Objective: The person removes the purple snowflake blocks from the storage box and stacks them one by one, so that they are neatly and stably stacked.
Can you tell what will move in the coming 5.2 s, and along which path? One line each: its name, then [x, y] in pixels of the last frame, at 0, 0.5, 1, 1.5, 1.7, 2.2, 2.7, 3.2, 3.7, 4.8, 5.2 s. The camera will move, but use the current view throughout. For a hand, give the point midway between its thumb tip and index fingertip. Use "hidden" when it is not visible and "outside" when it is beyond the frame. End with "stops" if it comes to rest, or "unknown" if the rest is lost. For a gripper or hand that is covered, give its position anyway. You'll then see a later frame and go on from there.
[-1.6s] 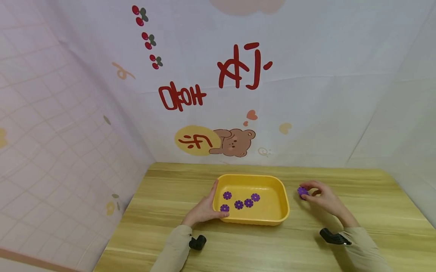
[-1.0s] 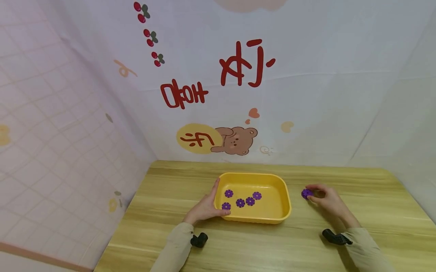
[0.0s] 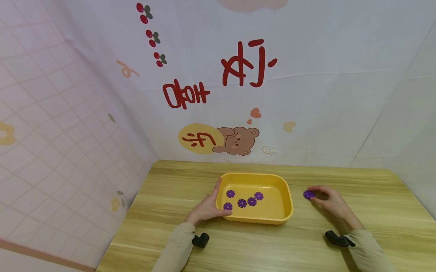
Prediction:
right hand: [312, 195] [311, 196] [311, 194] [299, 186] [291, 182] [271, 180] [255, 187] [250, 200] [251, 204] [250, 203] [249, 200]

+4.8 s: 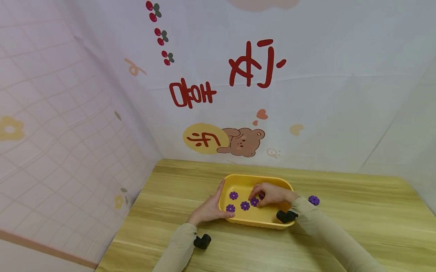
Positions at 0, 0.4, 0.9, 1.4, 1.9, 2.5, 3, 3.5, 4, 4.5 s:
purple snowflake block: [254, 202] [253, 198] [255, 191] [267, 190] [279, 190] [294, 188] [304, 191] [313, 195] [314, 198] [315, 198]
right hand: [253, 205] [252, 202] [255, 194] [266, 194] [280, 193] [294, 191] [306, 193] [315, 196] [316, 200] [315, 201]

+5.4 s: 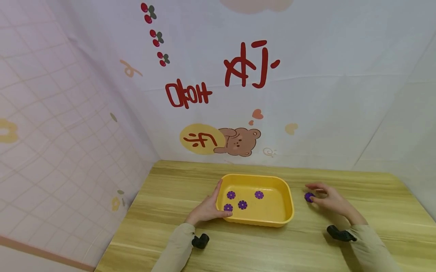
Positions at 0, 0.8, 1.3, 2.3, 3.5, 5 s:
purple snowflake block: [243, 205] [243, 205] [243, 205] [243, 205] [242, 202] [265, 183]
right hand: [310, 193] [277, 180] [260, 188] [244, 205] [241, 206] [264, 186]

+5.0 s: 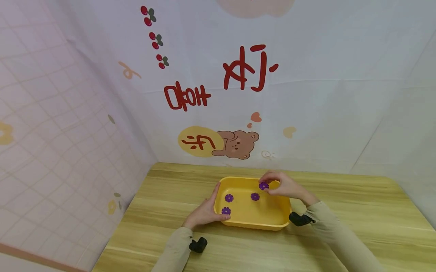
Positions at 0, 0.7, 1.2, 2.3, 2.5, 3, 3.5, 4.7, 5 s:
purple snowflake block: [264, 185] [290, 186] [305, 193] [307, 198] stops
right hand: [263, 189] [290, 189] [304, 195] [310, 201] [310, 201] [309, 201] [310, 200] [285, 179] [275, 175]

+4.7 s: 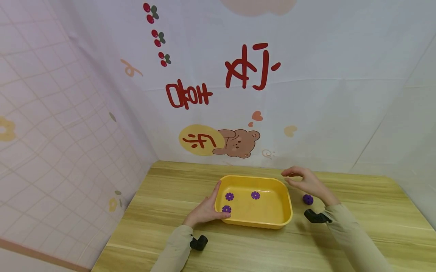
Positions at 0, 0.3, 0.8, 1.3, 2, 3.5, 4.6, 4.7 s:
right hand: [286, 178] [276, 174] [262, 180] [256, 186] [253, 194] [250, 201] stops

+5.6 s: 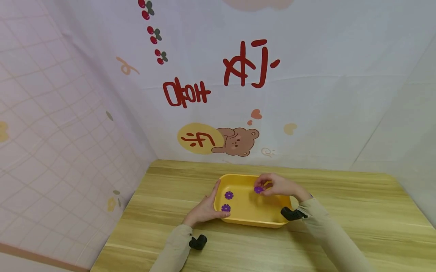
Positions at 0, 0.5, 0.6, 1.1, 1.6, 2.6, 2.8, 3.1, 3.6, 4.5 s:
purple snowflake block: [259, 189] [271, 190] [273, 190] [283, 191] [294, 189] [307, 195] stops
right hand: [259, 192] [272, 193] [274, 193] [283, 194] [295, 192] [309, 197] [309, 197] [309, 197] [308, 197] [298, 187]

